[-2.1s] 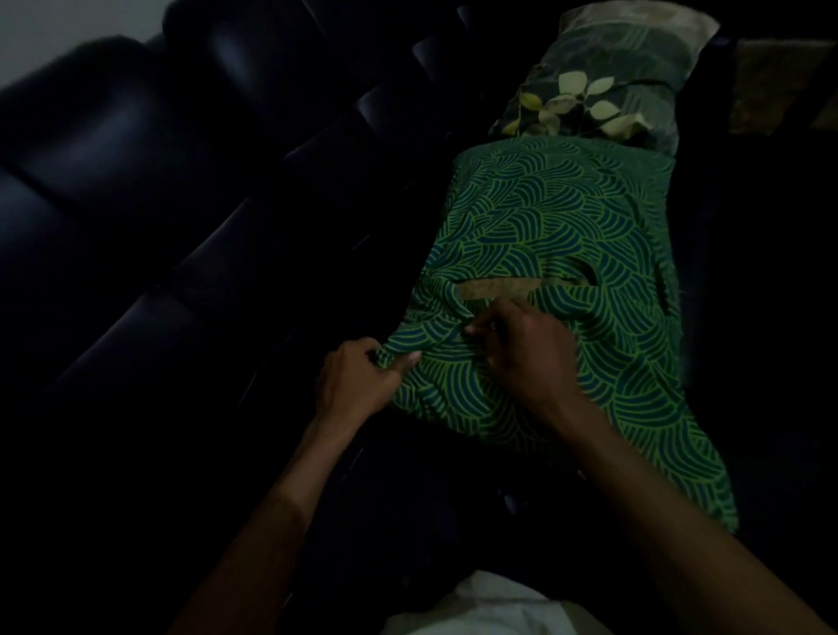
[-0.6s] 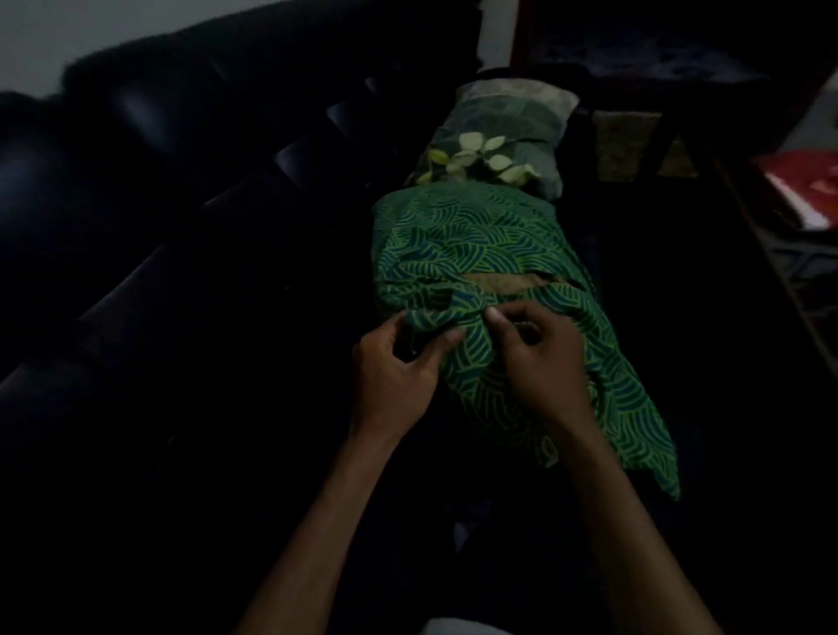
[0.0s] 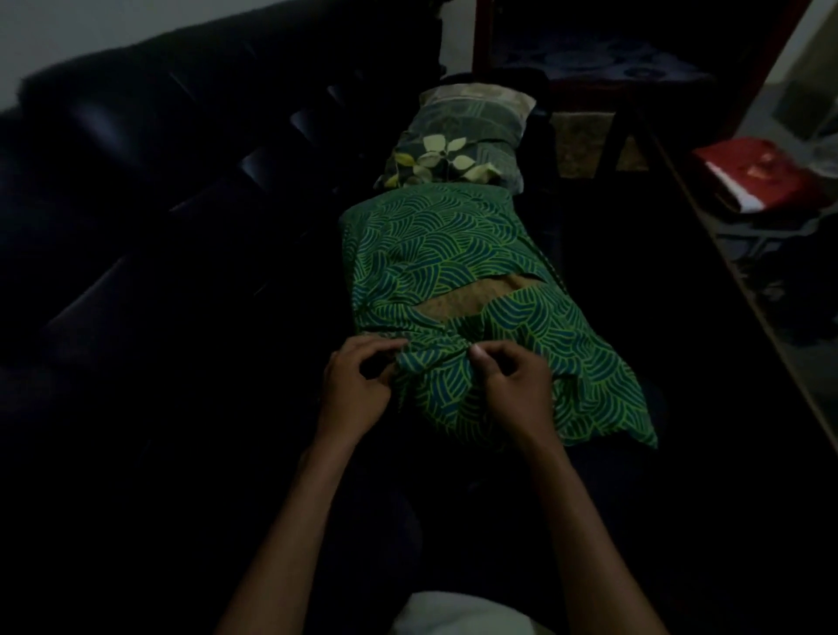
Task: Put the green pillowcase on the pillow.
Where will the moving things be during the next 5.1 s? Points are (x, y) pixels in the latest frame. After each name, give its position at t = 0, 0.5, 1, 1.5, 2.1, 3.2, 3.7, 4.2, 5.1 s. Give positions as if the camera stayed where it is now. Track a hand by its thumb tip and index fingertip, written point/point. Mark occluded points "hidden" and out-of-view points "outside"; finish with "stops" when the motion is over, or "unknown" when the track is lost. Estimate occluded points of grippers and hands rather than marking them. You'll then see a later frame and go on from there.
left hand: (390, 367)/(408, 344) (390, 350)/(389, 364) (391, 348)/(384, 359) (386, 368)/(398, 352) (399, 356)/(395, 371) (404, 361)/(409, 355) (415, 395)/(401, 387) (418, 387)/(423, 378) (447, 431)/(436, 396)
right hand: (473, 350)/(468, 356) (455, 361)/(459, 371) (465, 340)/(468, 359) (477, 356)/(478, 359) (465, 372)/(469, 373) (477, 392)/(476, 390) (453, 399)/(458, 395) (451, 399)/(457, 399) (460, 421)/(470, 427)

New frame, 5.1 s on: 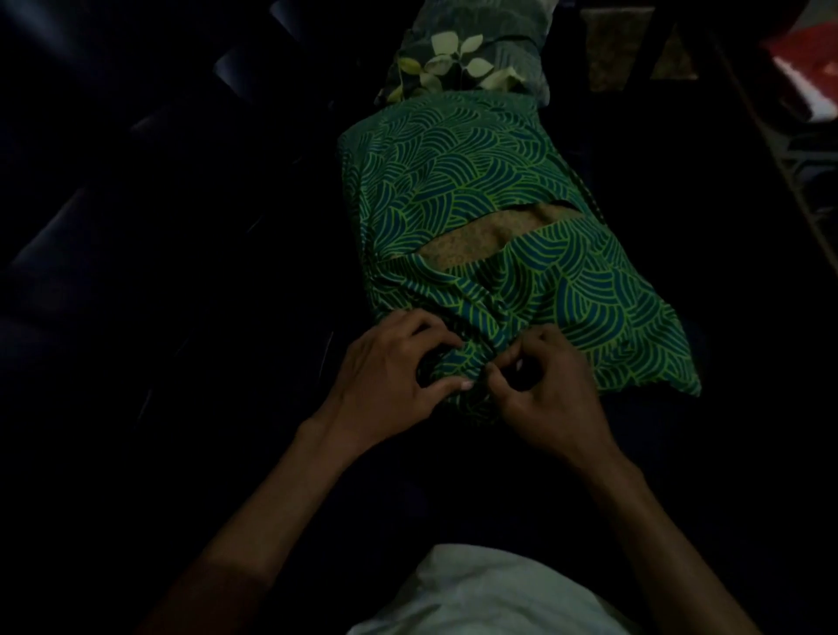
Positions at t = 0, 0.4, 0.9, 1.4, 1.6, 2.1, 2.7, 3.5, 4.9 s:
pillow in green patterned pillowcase: (491, 249) (492, 256) (477, 267) (480, 267) (481, 267) (471, 271) (449, 268) (422, 272) (421, 265)
left hand: (474, 381)/(460, 343) (394, 391)/(373, 383) (375, 401)/(366, 423) (361, 396)/(350, 381) (385, 401)/(386, 408) (369, 392)/(371, 408) (270, 323)/(280, 345) (268, 341)/(265, 359) (279, 288)/(273, 264)
right hand: (487, 369)/(498, 376) (442, 355)/(457, 340) (449, 344)/(440, 329) (420, 313)/(413, 290) (356, 341)/(365, 301) (407, 314)/(426, 316) (375, 352)/(390, 358) (327, 234)/(357, 244) (403, 195)/(422, 198)

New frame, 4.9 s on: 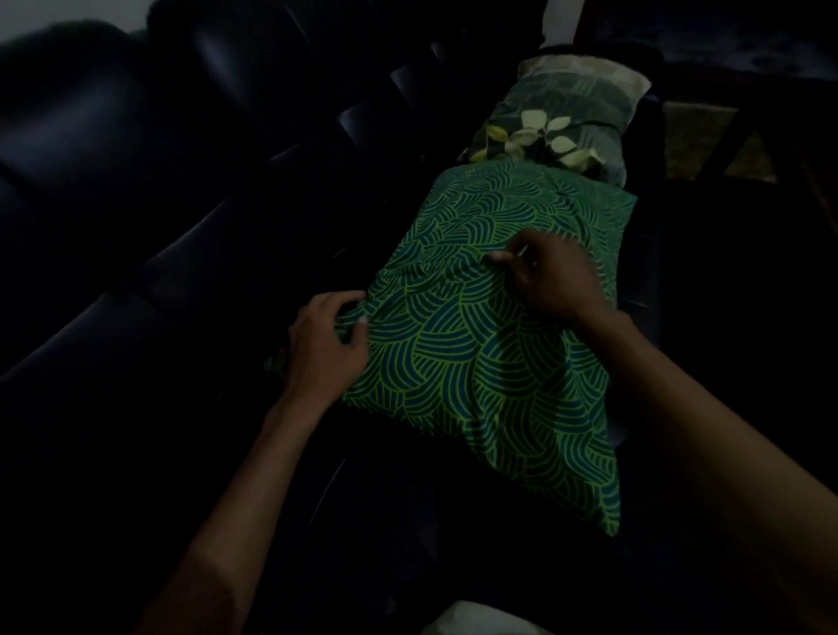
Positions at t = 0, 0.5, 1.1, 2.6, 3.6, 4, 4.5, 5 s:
pillow in green patterned pillowcase: (495, 321) (495, 316) (497, 306) (502, 313) stops
left hand: (363, 318)/(360, 295) (419, 236)/(417, 236) (485, 236)/(472, 246) (544, 447)/(524, 434) (562, 360)/(555, 374) (540, 352)/(542, 361) (560, 388)/(553, 393) (556, 389)/(550, 400)
right hand: (489, 255)/(506, 261) (509, 308)/(536, 301) (533, 287)/(548, 283) (562, 432)/(562, 415) (617, 372)/(595, 369) (564, 410)/(565, 415) (563, 422)/(563, 416) (596, 410)/(586, 428)

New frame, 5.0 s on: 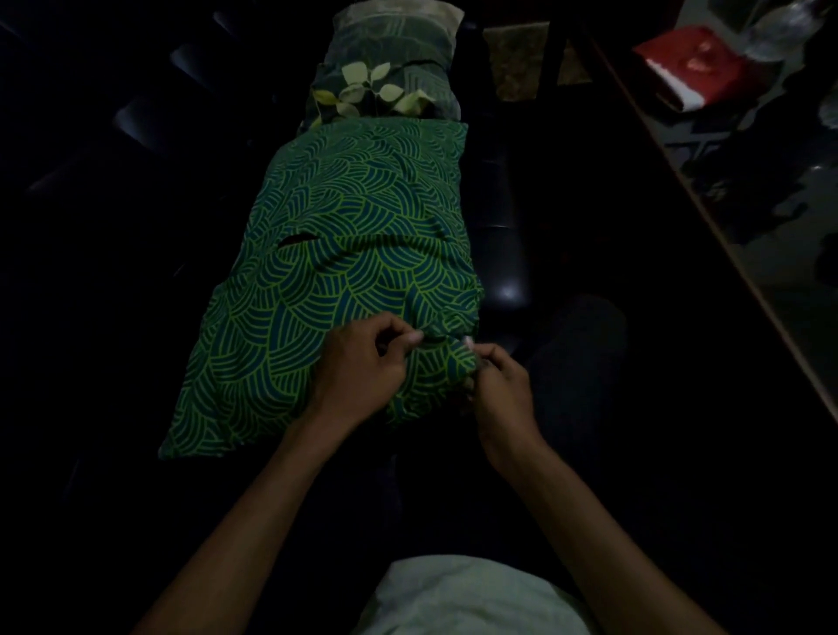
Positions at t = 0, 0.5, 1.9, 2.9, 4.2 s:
pillow in green patterned pillowcase: (343, 272) (346, 270) (354, 280) (361, 275) (359, 261)
left hand: (414, 331)/(413, 344) (414, 346)/(430, 330) (428, 270)/(411, 268) (369, 216)/(349, 224) (360, 238)/(343, 201)
right hand: (458, 336)/(453, 357) (464, 358)/(462, 363) (482, 372)/(482, 365) (464, 321)/(474, 298) (387, 233)/(385, 194)

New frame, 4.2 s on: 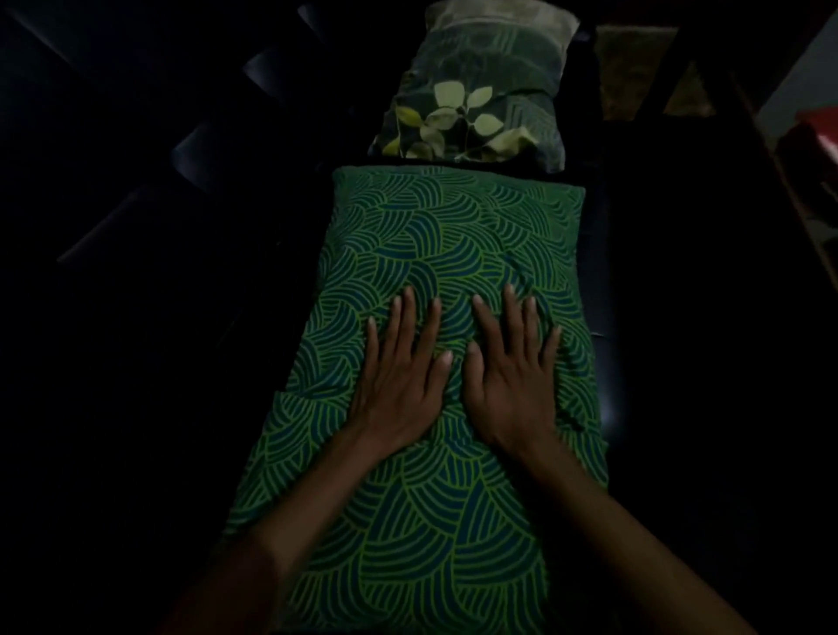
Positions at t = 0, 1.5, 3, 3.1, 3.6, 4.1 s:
pillow in green patterned pillowcase: (436, 380) (442, 329) (436, 383) (434, 386) (435, 392) (489, 383)
left hand: (442, 352)/(429, 301) (428, 209)/(411, 184) (364, 329)/(347, 298) (366, 333)/(349, 299) (405, 363)/(430, 312) (478, 308)/(455, 250)
right hand: (475, 347)/(482, 298) (446, 249)/(467, 212) (431, 315)/(458, 269) (489, 322)/(527, 293) (559, 347)/(549, 375) (587, 294)/(577, 278)

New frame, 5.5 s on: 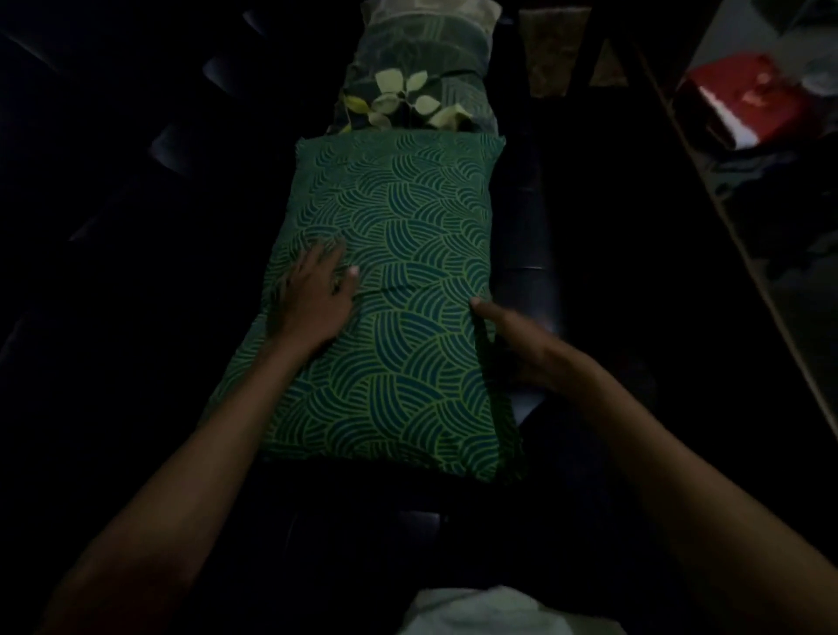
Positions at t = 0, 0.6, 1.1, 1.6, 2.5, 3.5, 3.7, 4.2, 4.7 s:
pillow in green patterned pillowcase: (384, 299) (382, 300) (383, 297) (382, 298) (375, 301) (376, 293) (367, 307) (368, 313) (373, 306)
left hand: (357, 267)/(345, 242) (384, 297)/(380, 296) (372, 275)/(371, 280) (377, 315)/(379, 303) (301, 336)/(280, 323) (289, 250)/(292, 263) (287, 270)/(292, 281) (284, 239)/(284, 238) (290, 213)/(293, 229)
right hand: (467, 302)/(463, 325) (458, 305)/(471, 287) (464, 293)/(471, 278) (469, 308)/(476, 296) (361, 314)/(370, 284) (340, 280)/(363, 292) (331, 295)/(359, 306) (349, 256)/(357, 247) (357, 256)/(360, 256)

